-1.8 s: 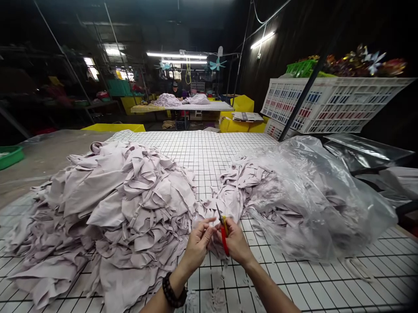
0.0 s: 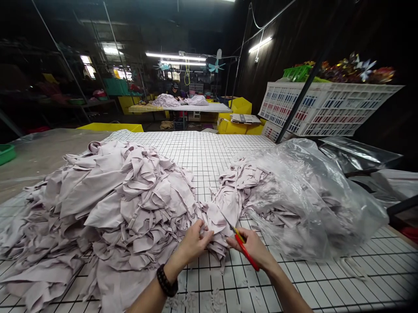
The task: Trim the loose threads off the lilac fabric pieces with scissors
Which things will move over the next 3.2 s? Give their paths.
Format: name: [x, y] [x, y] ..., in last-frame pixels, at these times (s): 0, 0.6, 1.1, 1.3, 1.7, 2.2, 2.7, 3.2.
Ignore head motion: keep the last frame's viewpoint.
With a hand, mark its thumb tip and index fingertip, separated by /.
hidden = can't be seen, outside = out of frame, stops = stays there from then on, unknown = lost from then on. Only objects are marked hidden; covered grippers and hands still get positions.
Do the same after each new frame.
red and yellow scissors: [240, 240] [236, 208] [241, 216] [247, 222] [252, 217] [248, 230] [254, 253] [250, 253]
lilac fabric piece: [213, 224] [156, 150] [143, 170] stops
lilac fabric piece: hidden [219, 224] [221, 226] [225, 225] [230, 218] [228, 223] [232, 218] [231, 219]
left hand: [213, 232]/[208, 232] [151, 120]/[134, 126] [211, 209]/[221, 205] [228, 221]/[230, 217] [237, 244]/[233, 248] [227, 229]/[230, 235] [235, 229]/[232, 236] [234, 232]/[232, 240]
right hand: [229, 241]/[240, 246] [231, 208]/[235, 207] [234, 218]/[237, 216] [240, 224]/[244, 221] [248, 219]/[249, 215] [236, 231]/[239, 229] [242, 259]/[253, 255] [240, 257]/[252, 254]

